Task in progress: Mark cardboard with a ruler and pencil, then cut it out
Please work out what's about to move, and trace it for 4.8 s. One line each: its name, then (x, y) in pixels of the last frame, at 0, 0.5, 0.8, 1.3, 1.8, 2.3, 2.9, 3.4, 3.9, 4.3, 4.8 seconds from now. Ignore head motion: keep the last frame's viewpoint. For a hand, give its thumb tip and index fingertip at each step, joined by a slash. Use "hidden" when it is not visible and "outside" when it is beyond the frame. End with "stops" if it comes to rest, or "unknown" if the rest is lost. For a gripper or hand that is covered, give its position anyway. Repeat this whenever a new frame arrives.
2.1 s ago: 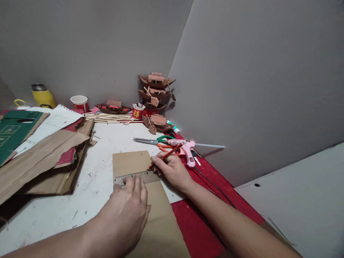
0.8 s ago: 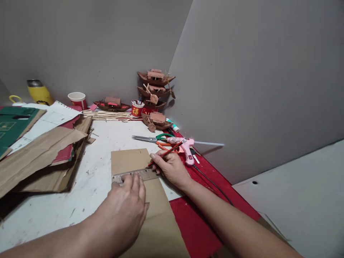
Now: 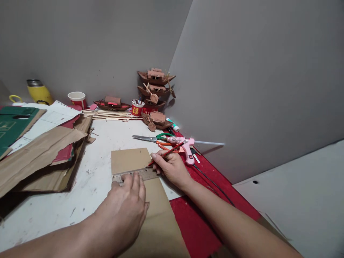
clear plastic ruler: (142, 175) (143, 177) (150, 193) (152, 203) (151, 204) (152, 205) (154, 204) (153, 205) (155, 202) (149, 202) (148, 203)
red pencil: (164, 155) (170, 165) (173, 164) (175, 168) (182, 171) (191, 175) (188, 173) (187, 173) (185, 162) (165, 166) (163, 164)
left hand: (144, 200)/(143, 180) (147, 204)/(143, 179) (162, 242)/(148, 197) outside/(150, 211) outside/(148, 213) (148, 233)/(150, 211) (157, 233)/(154, 208) outside/(151, 210) (171, 256)/(151, 208) (168, 256)/(156, 210) (168, 254)/(155, 209)
right hand: (151, 153)/(152, 165) (157, 157)/(153, 159) (159, 155)/(154, 155) (159, 158)/(153, 157) (162, 162)/(155, 155) (161, 166)/(156, 159) (161, 170)/(155, 162) (160, 170)/(155, 162) (159, 165)/(156, 169) (151, 172)/(157, 178) (150, 173)/(156, 180)

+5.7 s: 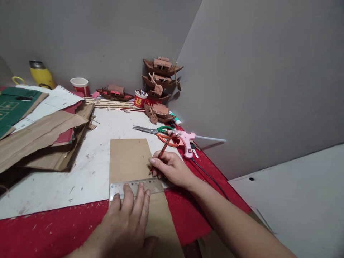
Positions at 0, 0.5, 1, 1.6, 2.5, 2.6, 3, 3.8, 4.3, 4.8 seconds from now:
clear plastic ruler: (143, 188) (143, 188) (143, 188) (156, 223) (158, 218) (158, 218) (154, 215) (150, 215) stops
red pencil: (162, 151) (162, 152) (163, 152) (176, 144) (178, 144) (178, 144) (188, 145) (183, 182) stops
left hand: (157, 232)/(149, 194) (157, 232)/(150, 194) (158, 232)/(150, 194) (147, 245)/(148, 228) (147, 247)/(151, 227) (147, 247)/(152, 227) (146, 242)/(152, 222) (145, 245)/(153, 222) stops
right hand: (148, 159)/(153, 166) (147, 160)/(152, 167) (151, 157)/(155, 165) (158, 151)/(160, 160) (158, 154)/(161, 162) (158, 154)/(161, 163) (167, 153)/(167, 162) (161, 191)/(162, 200) stops

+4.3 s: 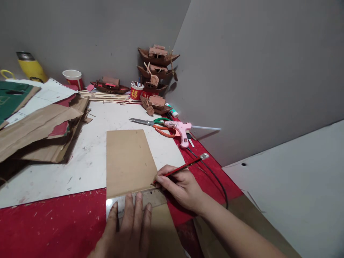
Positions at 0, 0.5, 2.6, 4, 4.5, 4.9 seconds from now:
clear plastic ruler: (147, 200) (147, 200) (201, 206) (134, 139) (131, 143) (133, 143)
red pencil: (180, 168) (179, 168) (227, 230) (163, 155) (163, 157) (195, 144)
rectangular brown cardboard piece: (134, 187) (134, 187) (124, 191) (128, 155) (130, 149) (132, 141)
left hand: (143, 227)/(149, 206) (142, 227)/(150, 206) (114, 132)/(98, 134) (75, 161)/(77, 145) unknown
right hand: (157, 177)/(155, 184) (156, 178)/(156, 186) (206, 220)/(201, 195) (154, 151)/(150, 139) (157, 155)/(155, 138) (184, 134)/(187, 132)

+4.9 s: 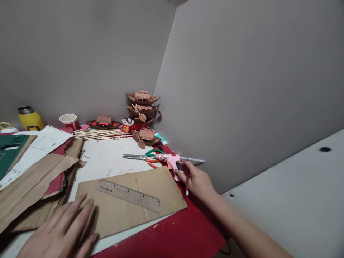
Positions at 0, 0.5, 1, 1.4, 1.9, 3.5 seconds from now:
clear plastic ruler: (129, 195) (129, 195) (129, 195) (129, 195) (129, 195) (123, 203)
red pencil: (188, 179) (183, 173) (185, 175) (155, 175) (155, 167) (152, 215)
right hand: (177, 170)/(179, 167) (176, 168)/(179, 165) (179, 168)/(182, 165) (151, 167)/(152, 164) (154, 160)/(153, 160) (148, 206)/(138, 206)

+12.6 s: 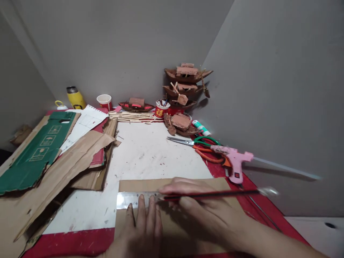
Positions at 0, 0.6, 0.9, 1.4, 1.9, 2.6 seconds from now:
red pencil: (215, 194) (139, 168) (138, 169) (135, 170) (133, 170) (149, 165)
left hand: (157, 229)/(159, 207) (157, 224)/(157, 211) (155, 226)/(157, 213) (153, 228)/(157, 216) (154, 228)/(158, 216) (156, 231)/(160, 210)
right hand: (177, 196)/(162, 193) (125, 181)/(127, 187) (124, 184)/(124, 190) (124, 184)/(126, 191) (122, 185)/(124, 191) (143, 182)/(149, 187)

